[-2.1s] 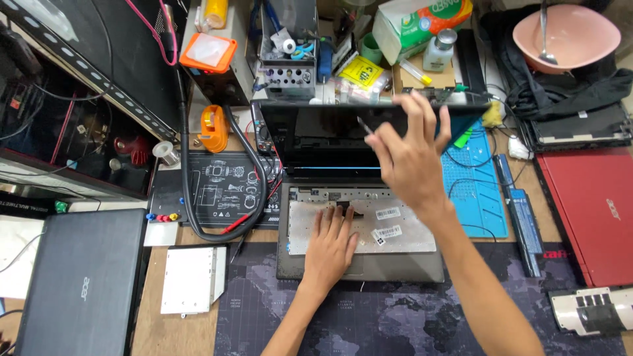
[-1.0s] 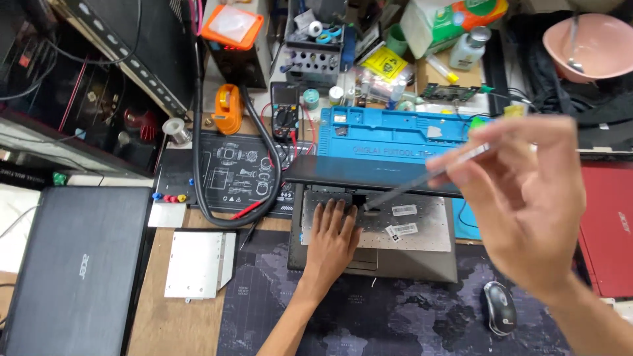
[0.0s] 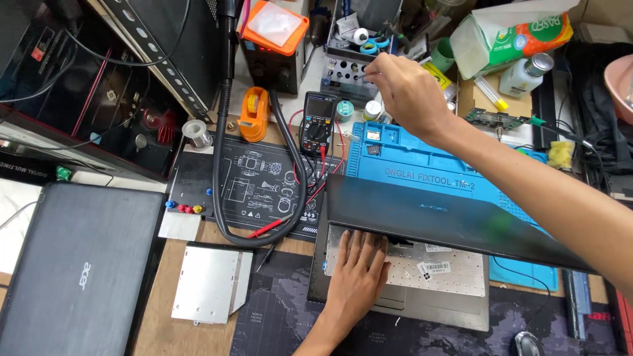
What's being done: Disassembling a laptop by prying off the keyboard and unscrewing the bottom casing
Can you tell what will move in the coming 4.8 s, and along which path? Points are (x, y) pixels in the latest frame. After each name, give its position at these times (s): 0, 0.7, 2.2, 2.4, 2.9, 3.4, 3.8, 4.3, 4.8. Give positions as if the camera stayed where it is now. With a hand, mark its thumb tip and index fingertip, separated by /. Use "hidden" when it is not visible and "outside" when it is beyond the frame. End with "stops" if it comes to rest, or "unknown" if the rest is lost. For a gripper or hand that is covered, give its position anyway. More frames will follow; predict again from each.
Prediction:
laptop keyboard with silver backing: (405, 260) (405, 260) (405, 260) (407, 259) (405, 256) (408, 260) (400, 259) (385, 271) (464, 321)
left hand: (389, 263)/(385, 240) (389, 264)/(384, 240) (401, 296)/(392, 241) (395, 289)/(388, 245) (391, 285)/(387, 263) (399, 284)/(394, 272) (399, 284)/(394, 276) (391, 308)/(363, 268) outside/(511, 325)
right hand: (371, 74)/(373, 76) (369, 82)/(369, 80) (480, 213)/(486, 211) (423, 264)/(422, 249) (408, 305)/(407, 237) (407, 305)/(407, 240) (415, 317)/(411, 237) (424, 339)/(417, 257) outside/(479, 311)

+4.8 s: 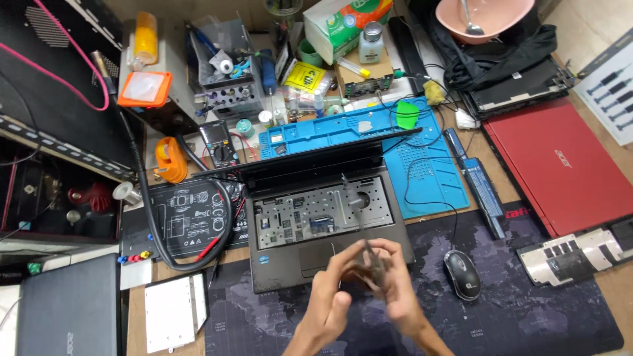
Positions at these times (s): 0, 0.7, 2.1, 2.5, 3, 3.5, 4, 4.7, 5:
black Acer laptop with grey palm rest: (326, 211) (326, 211) (326, 211) (326, 210) (312, 216) (316, 223) (318, 224) (321, 227) (314, 217)
laptop keyboard with silver backing: (370, 259) (581, 260) (586, 265) stops
left hand: (344, 294)/(362, 242) (423, 241)/(422, 221) (428, 228)/(429, 209) (363, 222)/(360, 197) (350, 257)/(342, 227) (326, 286)/(334, 273) (318, 283)/(303, 265) (296, 282)/(299, 269) (286, 265)/(287, 256)
right hand: (370, 299)/(370, 245) (587, 252)/outside (512, 200)/(530, 186) (379, 156)/(384, 134) (332, 188)/(326, 176) (348, 267)/(344, 260) (350, 272)/(345, 263) (355, 278)/(347, 274) (386, 265)/(391, 249)

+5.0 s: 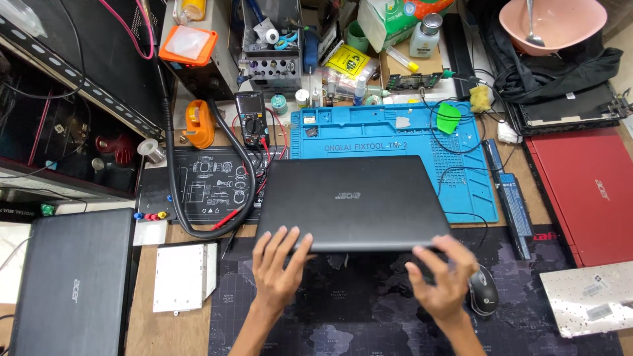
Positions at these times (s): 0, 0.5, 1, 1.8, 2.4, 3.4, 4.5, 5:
black Acer laptop with grey palm rest: (351, 205) (361, 163) (357, 134) (357, 151) (359, 144) (371, 226) (373, 235) (347, 236)
left hand: (308, 248)/(311, 239) (306, 173)/(242, 140) (265, 149)/(261, 134) (264, 160)/(263, 145) (276, 198)/(283, 182) (308, 246)/(295, 210) (310, 213)/(316, 214) (331, 177)/(327, 182)
right hand: (411, 265)/(418, 250) (462, 168)/(470, 152) (469, 124)/(466, 113) (312, 164)/(311, 136) (313, 140)/(319, 128) (442, 201)/(447, 187) (448, 224)/(442, 210) (395, 278)/(389, 277)

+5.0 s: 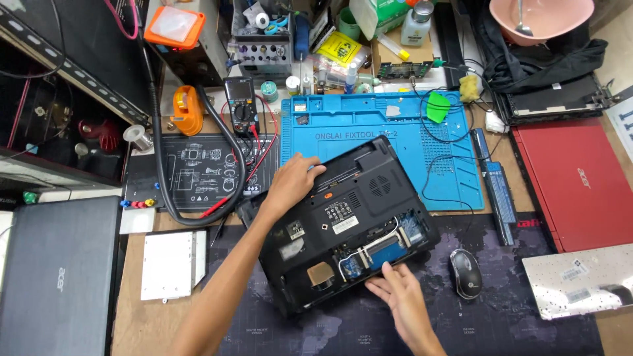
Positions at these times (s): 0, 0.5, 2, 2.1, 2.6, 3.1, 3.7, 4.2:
black Acer laptop with grey palm rest: (338, 225) (348, 210) stops
dark-handled precision screwdriver: hidden hidden (228, 62) (228, 62) (228, 62) (231, 63) (239, 53) (257, 122)
left hand: (323, 167)/(319, 172) (346, 153)/(332, 160) (247, 157)/(266, 153) (244, 161)/(264, 153) (244, 164)/(265, 155) (246, 163)/(264, 155) (242, 163)/(263, 154) (255, 179)/(254, 150)
right hand: (385, 266)/(379, 265) (383, 256)/(381, 265) (378, 259)/(379, 273) (374, 264)/(376, 284) (300, 196)/(296, 196) (234, 100)/(220, 79) (228, 63)/(215, 46) (256, 120)/(260, 100)

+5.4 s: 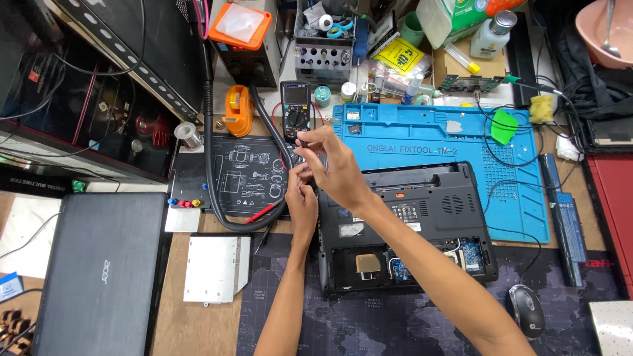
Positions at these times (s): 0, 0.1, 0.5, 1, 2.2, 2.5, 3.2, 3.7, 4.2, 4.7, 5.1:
right hand: (302, 151)/(301, 137) (295, 156)/(299, 140) (293, 156)/(301, 147) (297, 148)/(308, 138) (310, 147)/(313, 138) (308, 151)/(309, 141) (307, 152)/(306, 141) (307, 156)/(311, 147) (293, 166)/(296, 153) (306, 155)/(305, 141) (316, 147)/(318, 133)

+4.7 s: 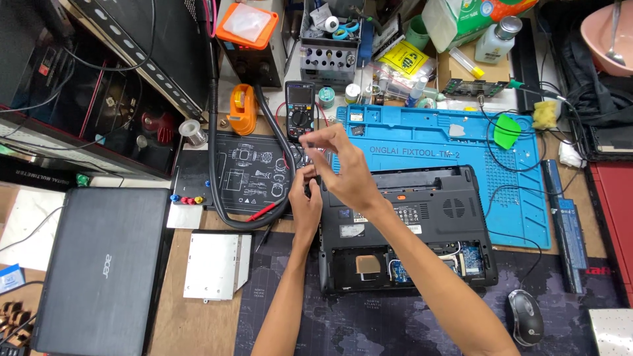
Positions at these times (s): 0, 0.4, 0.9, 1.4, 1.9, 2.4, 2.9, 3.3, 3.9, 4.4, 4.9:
dark-handled precision screwdriver: (308, 153) (319, 150) (337, 144) (345, 143) (349, 128) (354, 141) (359, 137) (401, 155) (433, 195) stops
left hand: (310, 180)/(315, 164) (312, 180)/(317, 165) (312, 177)/(316, 165) (304, 179)/(310, 163) (306, 179)/(310, 164) (306, 178)/(310, 163) (312, 174)/(310, 162) (313, 174)/(313, 167) (331, 165)/(334, 160) (365, 129)/(363, 128) (356, 123)/(359, 124)
right hand: (309, 153)/(308, 140) (319, 146)/(322, 133) (339, 143)/(350, 126) (349, 138)/(361, 125) (355, 114)/(365, 101) (364, 126)/(379, 115) (374, 124)/(392, 116) (430, 139)/(450, 134) (449, 169)/(460, 154) stops

